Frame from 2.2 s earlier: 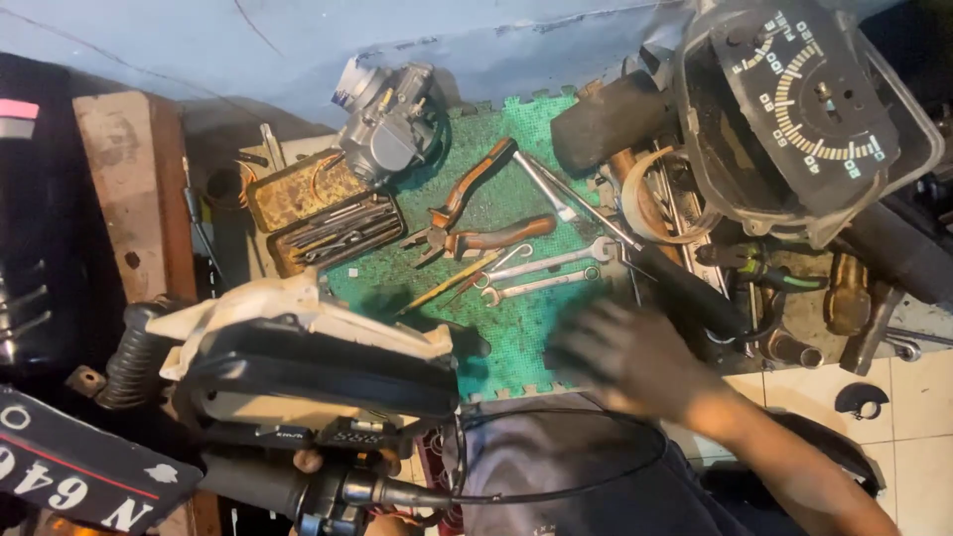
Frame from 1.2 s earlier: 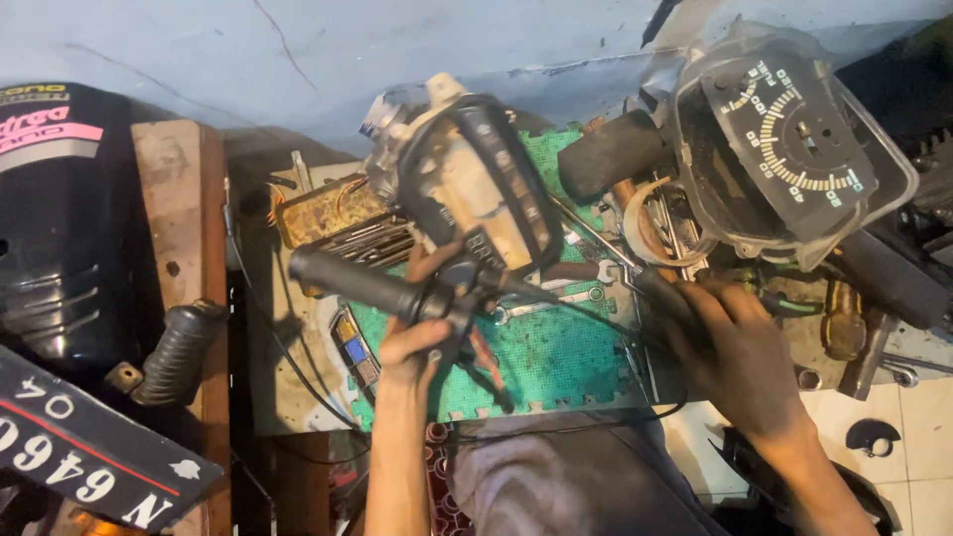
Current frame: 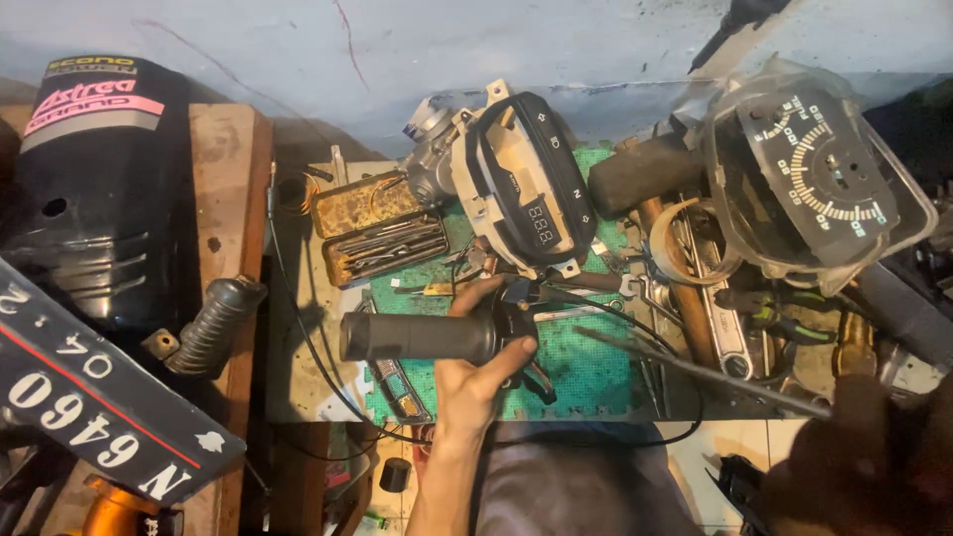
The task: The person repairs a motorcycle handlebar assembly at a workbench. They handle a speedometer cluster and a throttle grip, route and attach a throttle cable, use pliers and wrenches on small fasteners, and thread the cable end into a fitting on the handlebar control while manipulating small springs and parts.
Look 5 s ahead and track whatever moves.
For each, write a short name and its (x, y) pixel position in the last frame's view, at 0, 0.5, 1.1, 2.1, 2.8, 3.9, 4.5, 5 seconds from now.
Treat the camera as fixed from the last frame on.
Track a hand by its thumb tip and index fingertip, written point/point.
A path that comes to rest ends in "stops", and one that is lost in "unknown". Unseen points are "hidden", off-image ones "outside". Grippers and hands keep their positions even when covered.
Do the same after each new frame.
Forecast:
black throttle grip with switch housing: (447, 338) (451, 349) (454, 352) (456, 322) stops
long black-handled screwdriver: hidden hidden (775, 392) (720, 323) (735, 367) (743, 346) (732, 356) (718, 368)
left hand: (530, 347)/(497, 281) (544, 361)/(513, 290) (551, 360)/(516, 292) (536, 333)/(507, 271) (540, 334)/(511, 271) stops

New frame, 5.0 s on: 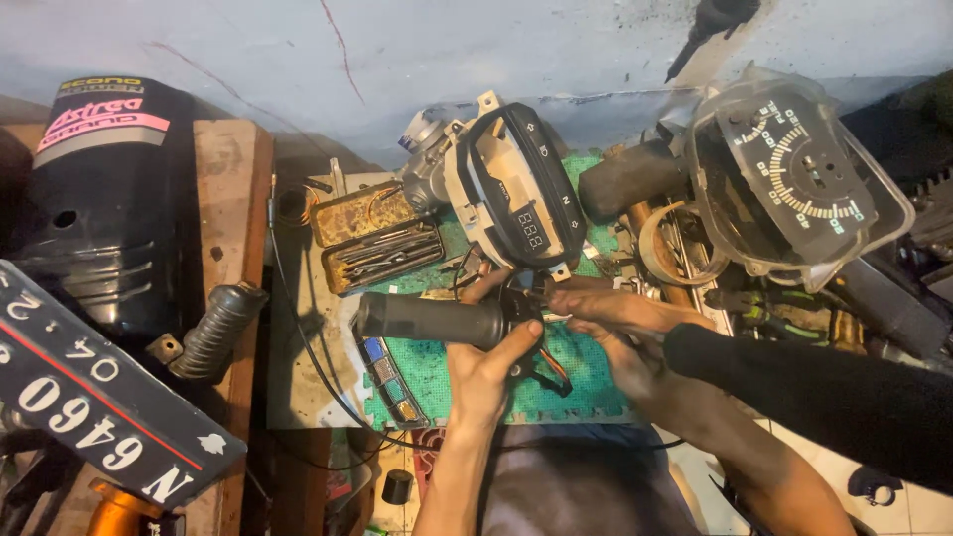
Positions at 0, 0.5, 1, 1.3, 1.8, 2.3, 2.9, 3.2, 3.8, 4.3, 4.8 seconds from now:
black throttle grip with switch housing: (454, 322) (432, 328) (411, 415) (420, 467) (460, 438) (503, 331) (545, 290) (600, 220) (730, 92) (903, 103) (948, 354)
long black-handled screwdriver: (700, 354) (818, 313) (618, 208) (597, 214) stops
black throttle cable: (399, 442) (393, 439) (335, 384) (365, 413) (372, 420) (396, 446) (479, 452) (436, 451) (403, 461) (582, 469) (534, 441)
left hand: (535, 328)/(505, 272) (482, 345)/(482, 282) (448, 431)/(474, 382) (458, 502)/(477, 468) (534, 475)/(526, 408) (512, 351)/(531, 307) (570, 340)/(571, 295) (605, 416)/(580, 290) (571, 368)/(564, 337) (530, 415)/(529, 405) (525, 372)/(516, 333)
right hand: (587, 326)/(570, 309) (730, 335)/(746, 326) (643, 288)/(650, 250) (617, 290)/(625, 260) (620, 347)/(612, 312) (585, 342)/(575, 286) (633, 327)/(620, 278) (708, 274)/(657, 234) (799, 180)/(687, 172) (913, 183)/(766, 171) (873, 269)/(834, 293)

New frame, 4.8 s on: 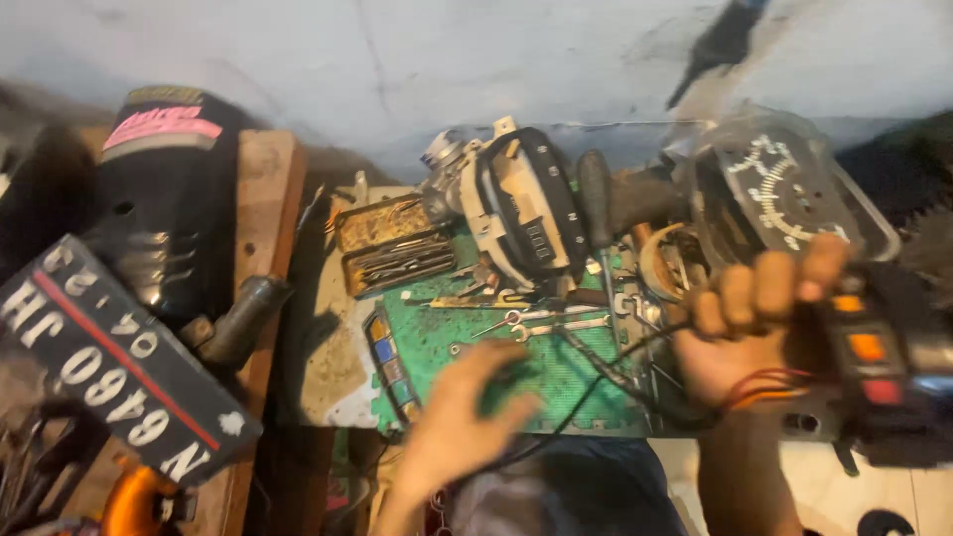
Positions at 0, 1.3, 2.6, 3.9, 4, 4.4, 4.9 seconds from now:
black throttle grip with switch housing: (901, 365) (783, 444) (743, 408) (652, 412) (650, 412) (641, 386) (641, 386)
black throttle cable: (529, 447) (585, 368) (489, 451) (425, 379) (419, 377) (426, 382) (398, 428)
left hand: (522, 383)/(515, 346) (595, 373)/(597, 358) (457, 507)/(453, 495) (420, 379)/(413, 366) (416, 373)/(409, 360) (416, 398)/(393, 378) (303, 447)/(281, 470)
right hand: (832, 287)/(802, 310) (747, 418)/(722, 386) (743, 360)/(730, 339) (649, 336)/(651, 330) (646, 341)/(650, 335) (456, 381)/(427, 347) (451, 372)/(431, 347)

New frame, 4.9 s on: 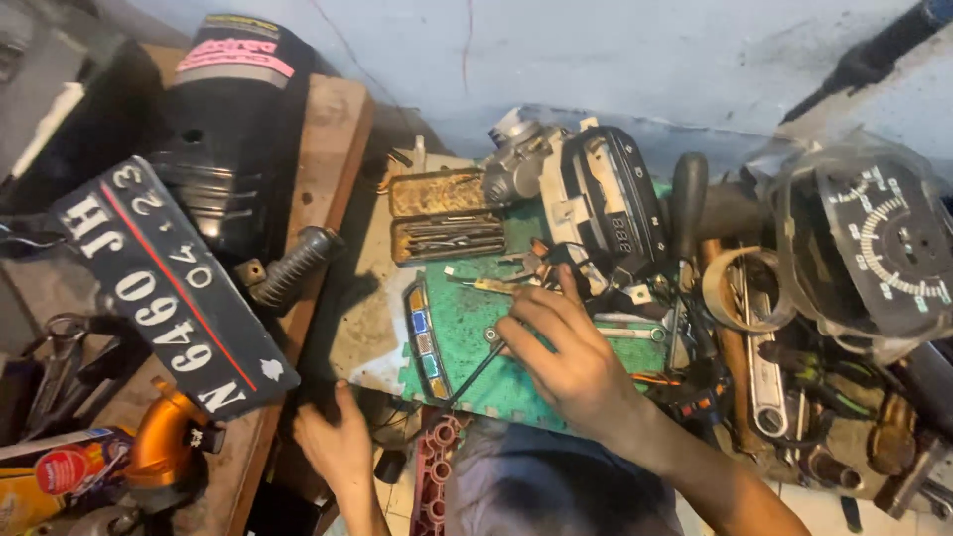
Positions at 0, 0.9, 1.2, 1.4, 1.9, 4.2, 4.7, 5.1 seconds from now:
black throttle cable: (454, 395) (450, 395) (447, 403) (440, 396) (464, 342) (849, 274) (844, 182) (341, 131)
left hand: (338, 386)/(314, 403) (365, 212)/(362, 223) (367, 235)/(359, 235) (397, 253)/(392, 251) (443, 340)/(440, 319) (731, 383)/(751, 273) (757, 305)/(790, 189) (193, 120)/(144, 53)
right hand: (515, 350)/(503, 321) (511, 346)/(502, 313) (506, 346)/(497, 316) (500, 344)/(492, 316) (487, 303)/(481, 275) unknown

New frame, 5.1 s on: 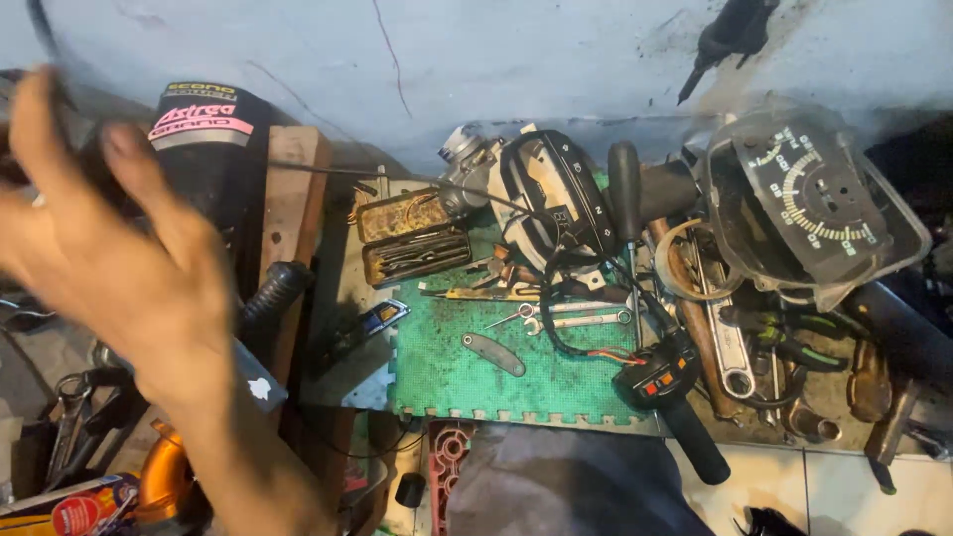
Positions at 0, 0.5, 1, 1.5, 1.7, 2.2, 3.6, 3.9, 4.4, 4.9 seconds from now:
black throttle cable: (298, 167) (214, 79) (358, 64) (372, 66) (365, 68) (321, 96) (279, 81) (287, 86) (298, 96) (296, 115)
left hand: (181, 167)/(145, 124) (245, 231)/(310, 201) (312, 273)/(360, 305) (287, 267)/(332, 298) (267, 270)/(321, 312) (425, 357)/(461, 362) (423, 289)/(457, 320) (424, 285)/(475, 294) (361, 254)/(402, 265) (353, 282)/(390, 295)

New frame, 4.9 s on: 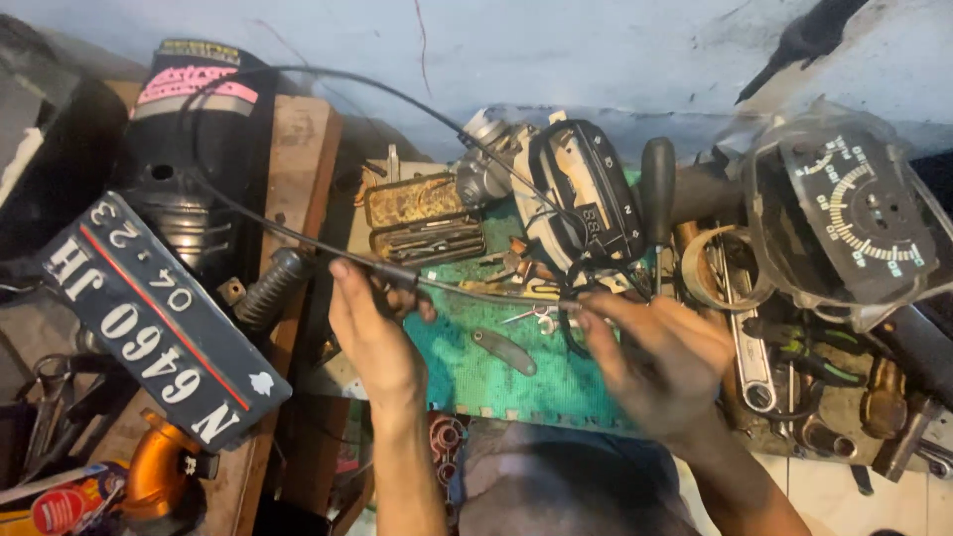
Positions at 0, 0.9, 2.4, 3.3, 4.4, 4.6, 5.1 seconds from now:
black throttle cable: (268, 70) (260, 18) (240, 46) stops
silver carburetor: (488, 164) (488, 164) (454, 416) (564, 357) (535, 354) (531, 350) (525, 374)
left hand: (342, 268)/(384, 281) (511, 315)/(502, 295) (432, 431)/(434, 347) (572, 384)/(533, 310) (498, 330)/(495, 314) (496, 323)/(494, 315) (485, 338)/(478, 325)
right hand: (584, 317)/(593, 292) (576, 323)/(571, 299) (583, 341)/(591, 317) (578, 414)/(609, 320) (543, 350)/(551, 309) (540, 348)/(547, 306) (542, 371)/(548, 329)

